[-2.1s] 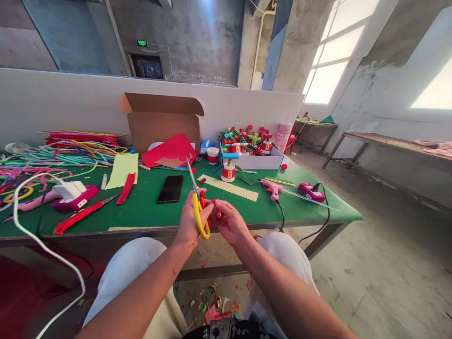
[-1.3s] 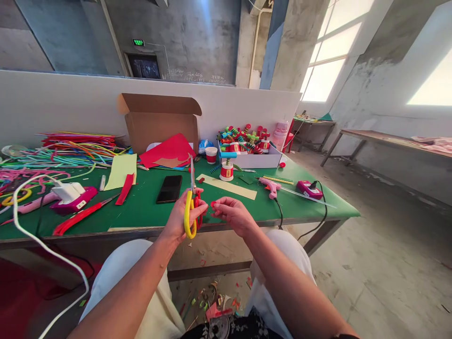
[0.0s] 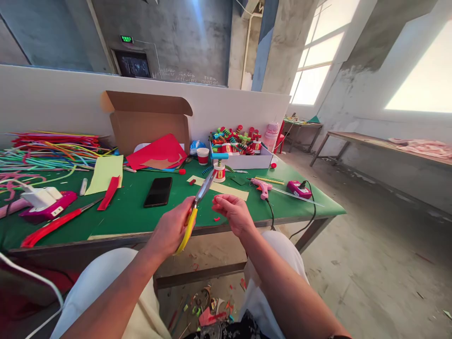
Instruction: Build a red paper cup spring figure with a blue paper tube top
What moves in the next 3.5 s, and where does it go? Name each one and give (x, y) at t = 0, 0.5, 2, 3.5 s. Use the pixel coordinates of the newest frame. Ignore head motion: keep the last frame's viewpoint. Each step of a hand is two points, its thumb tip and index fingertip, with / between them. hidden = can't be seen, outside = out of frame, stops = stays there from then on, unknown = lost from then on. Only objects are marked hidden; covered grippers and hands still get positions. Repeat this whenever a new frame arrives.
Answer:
scissors with red and yellow handles: (194, 209) (200, 218) (200, 218) (182, 214)

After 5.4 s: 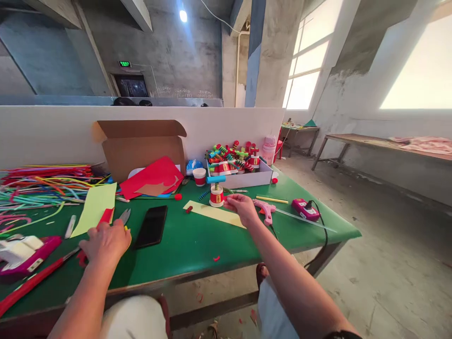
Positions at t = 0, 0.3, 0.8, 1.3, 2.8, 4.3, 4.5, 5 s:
small red paper circle: hidden hidden hidden hidden (223, 213) (211, 223) stops
left hand: (134, 219)/(130, 221) (188, 227)/(192, 223) (191, 236)/(196, 231) (201, 216)/(203, 220) (220, 247)/(221, 250) (214, 224)/(212, 226) stops
right hand: (223, 198)/(228, 198) (223, 176)/(225, 177) (221, 176)/(222, 177) (217, 194)/(217, 195) (221, 211)/(223, 212) (212, 220)/(213, 222) stops

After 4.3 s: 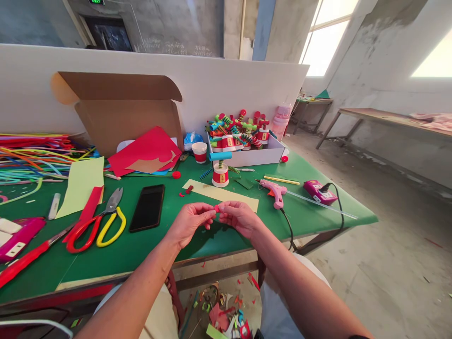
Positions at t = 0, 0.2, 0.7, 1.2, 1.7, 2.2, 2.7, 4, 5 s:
small red paper circle: (216, 209) (216, 209) (216, 209) (211, 207) (213, 210) (213, 211) (213, 215) hidden (227, 226)
left hand: (221, 211)/(217, 212) (221, 211)/(218, 212) (220, 211)/(216, 213) (216, 208)/(211, 210) (218, 210)/(215, 212) (219, 211)/(215, 213) (218, 215)/(214, 218) (203, 202)/(202, 203) (211, 231)/(228, 229)
right hand: (218, 206)/(218, 207) (217, 207)/(218, 208) (217, 207)/(218, 208) (216, 209)/(209, 209) (213, 209)/(210, 210) (212, 209)/(211, 211) (214, 208)/(214, 215) (218, 213)/(212, 214) (269, 203)/(266, 206)

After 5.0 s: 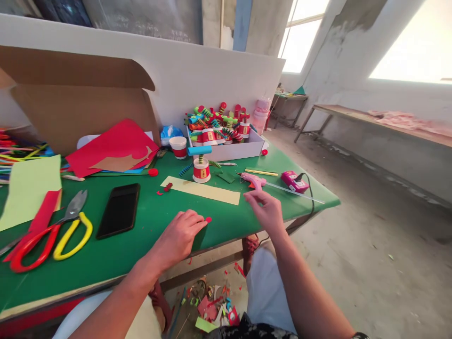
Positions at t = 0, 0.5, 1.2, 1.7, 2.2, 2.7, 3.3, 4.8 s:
white pen: (228, 164) (228, 164) (228, 164) (236, 177) (168, 206) (175, 208) (173, 210) (172, 212)
left hand: (193, 227)/(211, 223) (191, 222)/(205, 224) (194, 224)/(208, 227) (195, 213)/(200, 207) (169, 196)/(177, 204) (182, 199)/(182, 210) (182, 199)/(184, 210) (173, 199)/(176, 214)
right hand: (249, 194)/(247, 197) (264, 172)/(261, 176) (233, 163)/(229, 163) (243, 168)/(243, 168) (184, 219)/(190, 209) (189, 219)/(193, 213) (193, 213)/(193, 216) (196, 209)/(197, 223)

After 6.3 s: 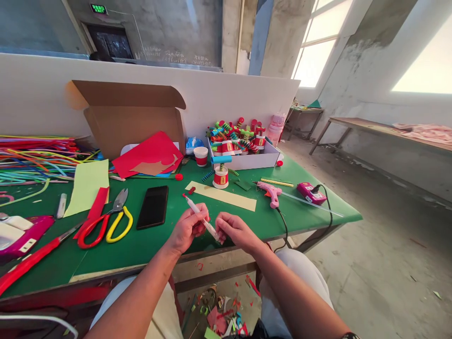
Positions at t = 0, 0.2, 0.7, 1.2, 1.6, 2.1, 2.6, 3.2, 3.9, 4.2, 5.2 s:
left hand: (210, 210)/(204, 221) (211, 209)/(204, 218) (207, 206)/(199, 215) (211, 204)/(207, 217) (206, 199)/(203, 212) (210, 204)/(206, 217) (206, 204)/(203, 216) (213, 210)/(210, 220) (206, 203)/(204, 215) (209, 206)/(208, 216) (198, 203)/(200, 211)
right hand: (214, 222)/(218, 232) (209, 232)/(223, 239) (216, 218)/(222, 234) (207, 226)/(218, 238) (216, 213)/(215, 230) (212, 224)/(206, 233) (212, 230)/(203, 234) (213, 219)/(213, 233) (215, 227)/(206, 226) (212, 219)/(210, 230) (211, 217)/(214, 232)

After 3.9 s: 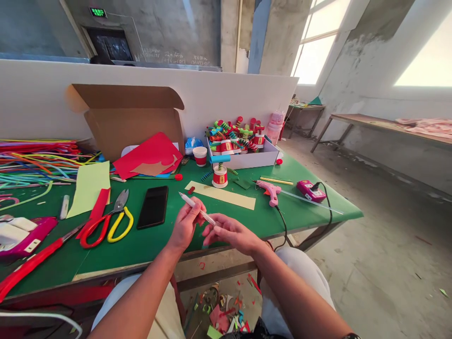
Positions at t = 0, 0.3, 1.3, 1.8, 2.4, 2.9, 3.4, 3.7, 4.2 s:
white pen: (199, 211) (201, 210) (194, 209) (186, 204) (265, 190) (260, 199) (237, 222) (237, 219) (246, 211)
left hand: (204, 202)/(203, 213) (207, 205)/(207, 215) (196, 202)/(198, 210) (186, 198)/(187, 204) (199, 233)/(199, 215) (195, 227)/(215, 221) stops
right hand: (213, 225)/(205, 225) (210, 218)/(209, 228) (210, 216)/(213, 231) (227, 210)/(227, 222) (270, 185)/(261, 188) (251, 193)/(242, 198) (229, 220)/(227, 226) (229, 217)/(226, 223) (236, 208)/(234, 215)

